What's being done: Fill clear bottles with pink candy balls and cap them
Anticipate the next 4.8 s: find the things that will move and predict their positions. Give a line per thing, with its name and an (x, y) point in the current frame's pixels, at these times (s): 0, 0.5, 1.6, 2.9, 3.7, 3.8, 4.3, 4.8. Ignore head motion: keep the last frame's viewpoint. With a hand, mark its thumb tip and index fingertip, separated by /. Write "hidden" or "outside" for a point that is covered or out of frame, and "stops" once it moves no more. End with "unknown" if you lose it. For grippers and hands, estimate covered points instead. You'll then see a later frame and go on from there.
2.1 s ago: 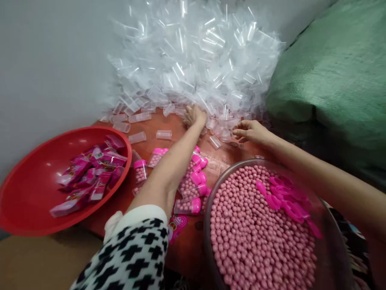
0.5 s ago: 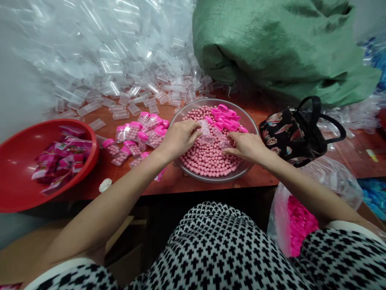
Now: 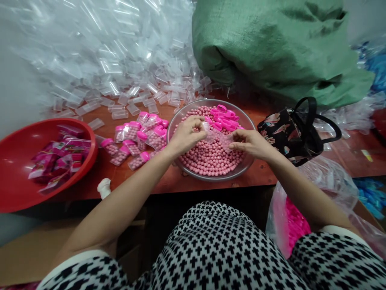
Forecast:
clear plastic bottle: (204, 126) (209, 117) (211, 129) (189, 129) (208, 141) (209, 142) (226, 140) (210, 139)
clear plastic bottle: (227, 143) (219, 117) hidden hidden hidden hidden hidden hidden
left hand: (206, 134)/(202, 136) (205, 95)/(209, 90) (227, 136)/(224, 98) (197, 115)/(169, 85) (207, 114)/(216, 104) (203, 113)/(217, 106) (196, 112)/(202, 107) unknown
right hand: (226, 147)/(230, 144) (215, 123)/(221, 120) (220, 127)/(223, 127) (205, 138)/(209, 127) (207, 151)/(202, 114) (204, 156)/(202, 116) (224, 149)/(216, 132) (205, 150)/(200, 138)

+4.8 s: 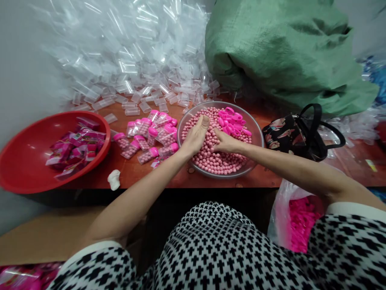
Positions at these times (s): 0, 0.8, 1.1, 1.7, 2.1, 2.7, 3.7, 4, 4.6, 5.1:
clear plastic bottle: (217, 139) (217, 135) (217, 137) (216, 131) (215, 134) (213, 134) (212, 137) (211, 141) (210, 140) (216, 147)
pink flip-top cap: hidden hidden hidden hidden (241, 130) (227, 133) (220, 132) (219, 137) (216, 132) (223, 140)
right hand: (211, 149)/(207, 137) (208, 149)/(213, 124) (223, 137)/(215, 131) (247, 132)/(247, 131) (244, 133)/(244, 131) (229, 141)/(232, 147) (224, 139)/(219, 136) (224, 141)/(217, 143) (218, 138)/(213, 126) (226, 136)/(216, 143)

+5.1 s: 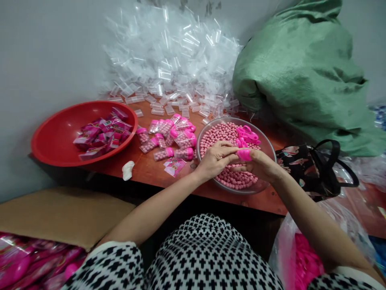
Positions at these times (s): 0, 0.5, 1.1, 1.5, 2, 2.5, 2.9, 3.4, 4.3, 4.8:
clear plastic bottle: (236, 160) (231, 157) (194, 135) (231, 154) (229, 150) (165, 130) hidden hidden hidden hidden
pink flip-top cap: (244, 155) (239, 151) (204, 126) (239, 147) (235, 141) hidden hidden hidden hidden hidden
left hand: (239, 157)/(242, 151) (235, 152)/(240, 148) (201, 127)/(199, 121) (235, 150)/(237, 144) (234, 144)/(236, 140) (176, 119)/(172, 116) (221, 140)/(222, 132) (245, 156)/(242, 148) (242, 152)/(237, 146) (243, 148)/(235, 144)
right hand: (250, 151)/(236, 156) (239, 142)/(231, 150) (240, 143)/(237, 144) (241, 144)/(231, 148) (234, 132)/(225, 146) (232, 156)/(235, 150) (228, 156)/(234, 152) (244, 172)/(242, 172) (256, 147)/(253, 146) (250, 154)/(252, 151)

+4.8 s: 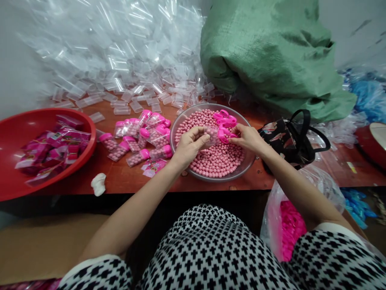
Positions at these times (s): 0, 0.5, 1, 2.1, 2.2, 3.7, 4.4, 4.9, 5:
clear plastic bottle: (210, 136) (211, 137) (212, 138) (210, 141) (209, 142) (212, 146) (148, 119) (150, 126) hidden
pink flip-top cap: (224, 135) (224, 141) hidden (217, 135) (217, 137) (219, 140) (152, 109) (155, 119) hidden
left hand: (215, 136)/(210, 133) (214, 135)/(210, 132) (216, 137)/(213, 135) (213, 140)/(217, 134) (212, 142)/(217, 135) (214, 145)/(217, 138) (148, 115)/(147, 111) (162, 118)/(159, 111) (177, 122)/(176, 114)
right hand: (230, 140)/(232, 136) (213, 150)/(218, 140) (214, 137)/(221, 141) (221, 138)/(214, 132) (221, 140)/(216, 137) (219, 136)/(214, 143) (221, 137)/(224, 135) (205, 142)/(209, 134) (204, 142)/(207, 135)

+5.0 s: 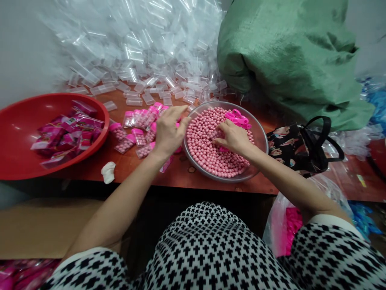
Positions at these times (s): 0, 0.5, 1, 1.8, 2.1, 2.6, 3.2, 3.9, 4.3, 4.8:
clear plastic bottle: (217, 135) (226, 137) (226, 138) (219, 134) (219, 135) (224, 138) (219, 145) (225, 145) (222, 145) (168, 115)
pink flip-top cap: (229, 149) (229, 149) (229, 149) (230, 138) (231, 139) (237, 135) (227, 138) (233, 138) (230, 139) (176, 104)
left hand: (192, 117)/(191, 109) (231, 139)/(231, 136) (229, 137)/(225, 132) (226, 132)/(219, 131) (227, 134)/(221, 132) (226, 140)/(229, 134) (222, 144)/(229, 139) (228, 143)/(230, 136) (224, 141)/(227, 136) (173, 109)/(172, 103)
right hand: (215, 140)/(217, 134) (237, 130)/(232, 130) (240, 129)/(236, 131) (230, 135)/(230, 131) (228, 138)/(226, 131) (236, 135)/(230, 126) (230, 143)/(220, 138) (240, 136)/(229, 139) (227, 136)/(225, 140) (230, 131)/(232, 130)

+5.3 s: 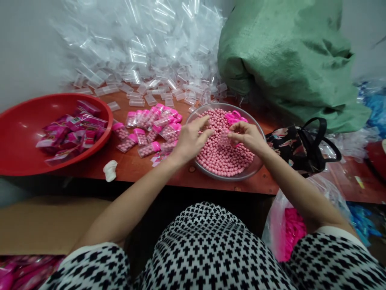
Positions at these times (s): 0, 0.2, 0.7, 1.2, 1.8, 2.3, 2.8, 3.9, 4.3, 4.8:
clear plastic bottle: (226, 138) (228, 138) (230, 143) (230, 140) (220, 133) (228, 138) (230, 138) (223, 146) (220, 138) (227, 145)
pink flip-top cap: hidden hidden hidden hidden (229, 135) (238, 128) (240, 125) (230, 143) (233, 130) (234, 138)
left hand: (213, 130)/(213, 118) (232, 139)/(233, 135) (238, 146)/(236, 141) (237, 143)/(236, 139) (226, 131)/(221, 128) (235, 140)/(231, 137) (231, 144)/(234, 140) (226, 145)/(232, 142) (225, 132)/(224, 128) (227, 141)/(230, 135)
right hand: (224, 135)/(230, 132) (234, 135)/(235, 134) (236, 137)/(233, 139) (234, 134)/(232, 134) (235, 140)/(235, 138) (234, 133)/(239, 126) (233, 127)/(231, 127) (229, 147)/(223, 143) (247, 146)/(239, 125) (235, 133)/(229, 141)

